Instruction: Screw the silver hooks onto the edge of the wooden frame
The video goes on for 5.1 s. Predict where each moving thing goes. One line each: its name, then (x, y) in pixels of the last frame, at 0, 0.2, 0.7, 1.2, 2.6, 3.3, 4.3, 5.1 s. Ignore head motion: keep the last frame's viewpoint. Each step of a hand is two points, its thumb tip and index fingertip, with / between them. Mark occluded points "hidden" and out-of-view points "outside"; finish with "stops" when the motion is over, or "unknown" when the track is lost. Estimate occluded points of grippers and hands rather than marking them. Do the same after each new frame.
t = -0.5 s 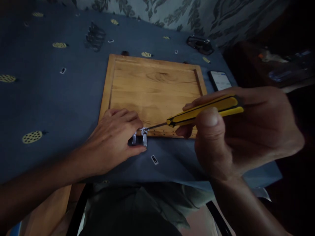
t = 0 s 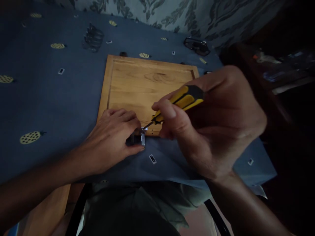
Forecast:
yellow and black screwdriver: (175, 108) (162, 105) (162, 106) (169, 104) (170, 100) hidden (173, 104) (188, 98)
right hand: (160, 100)/(173, 108) (134, 118)/(156, 98) (140, 112)/(157, 100) (164, 97)/(162, 84) (178, 93)/(168, 70) unknown

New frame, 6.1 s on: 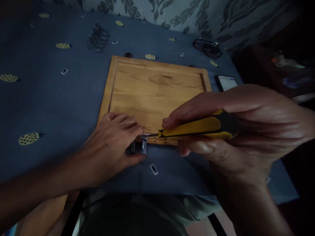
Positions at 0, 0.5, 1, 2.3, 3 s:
yellow and black screwdriver: (191, 128) (187, 127) (187, 123) (193, 128) hidden

